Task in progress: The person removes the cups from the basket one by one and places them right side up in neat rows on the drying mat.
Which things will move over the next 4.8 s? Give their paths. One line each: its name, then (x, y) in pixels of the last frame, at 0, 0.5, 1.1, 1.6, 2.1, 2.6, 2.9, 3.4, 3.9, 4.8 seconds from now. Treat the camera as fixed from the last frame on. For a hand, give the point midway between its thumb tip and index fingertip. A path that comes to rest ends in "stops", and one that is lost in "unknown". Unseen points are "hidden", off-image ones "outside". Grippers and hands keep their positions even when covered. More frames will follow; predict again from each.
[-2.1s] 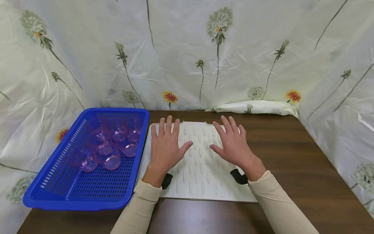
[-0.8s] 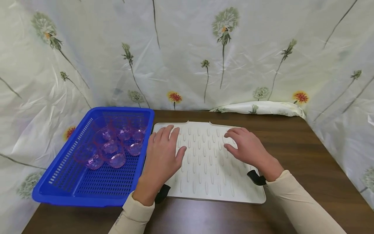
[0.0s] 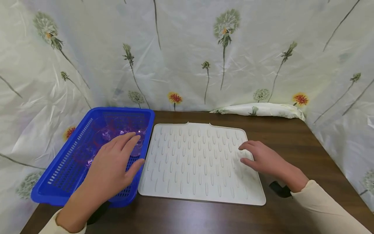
clear pink cup: (86, 155) (86, 155) (86, 155) (86, 155) (86, 155) (86, 155) (86, 155) (86, 155) (92, 155) (94, 156)
left hand: (151, 147) (124, 148) (112, 146) (104, 138) (105, 137) (101, 146) (100, 149) (104, 151) (106, 152) (108, 154)
right hand: (245, 154) (255, 166) (258, 184) stops

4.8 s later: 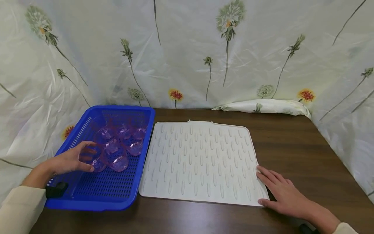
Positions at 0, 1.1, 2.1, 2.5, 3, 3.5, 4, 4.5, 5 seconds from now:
clear pink cup: (92, 158) (99, 119) (159, 84) (170, 88) (196, 106) (216, 114) (237, 125) (246, 130) (245, 132)
left hand: (107, 154) (112, 115) (170, 82) (181, 85) (205, 102) (224, 111) (245, 122) (253, 128) (253, 129)

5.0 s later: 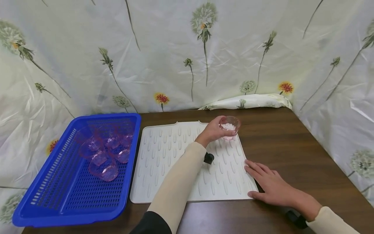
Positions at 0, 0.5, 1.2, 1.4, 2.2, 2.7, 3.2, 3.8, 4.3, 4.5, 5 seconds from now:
left hand: (237, 125) (237, 126) (237, 126) (237, 127) (219, 110) (185, 107) (138, 122) (128, 138) (122, 150) (118, 155) (116, 159)

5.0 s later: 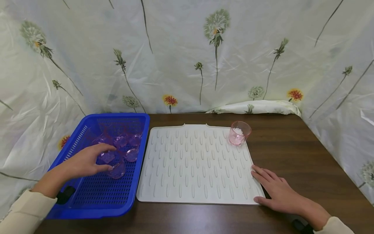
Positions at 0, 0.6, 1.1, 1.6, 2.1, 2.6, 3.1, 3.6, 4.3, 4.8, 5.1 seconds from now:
clear pink cup: (113, 166) (113, 166) (115, 169) (115, 170) (116, 170) (112, 162) (115, 140) (126, 124) (159, 114) (183, 116) (188, 117)
left hand: (125, 157) (129, 164) (128, 165) (128, 167) (128, 168) (126, 160) (128, 138) (140, 122) (171, 114) (194, 114) (199, 114)

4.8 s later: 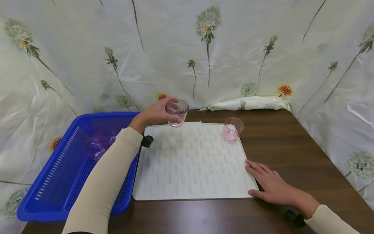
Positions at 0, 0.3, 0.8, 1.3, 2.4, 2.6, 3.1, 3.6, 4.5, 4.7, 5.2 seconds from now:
clear pink cup: (176, 113) (182, 114) (186, 118) (201, 122) (212, 128) stops
left hand: (188, 111) (193, 111) (196, 115) (209, 120) (220, 126) (220, 126) (220, 127) (219, 120) (185, 111) (182, 116) (148, 121)

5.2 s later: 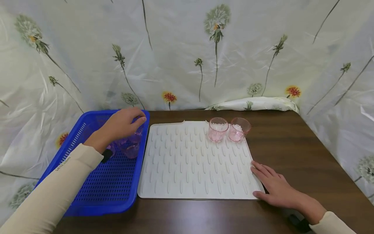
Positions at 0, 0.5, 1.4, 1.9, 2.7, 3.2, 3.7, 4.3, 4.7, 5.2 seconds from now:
clear pink cup: (109, 151) (109, 151) (109, 151) (109, 151) (111, 148) (110, 148) (112, 148) (101, 143) (105, 126) (134, 121)
left hand: (155, 120) (131, 127) (117, 140) (115, 141) (120, 144) (120, 147) (122, 148) (112, 141) (116, 125) (145, 120)

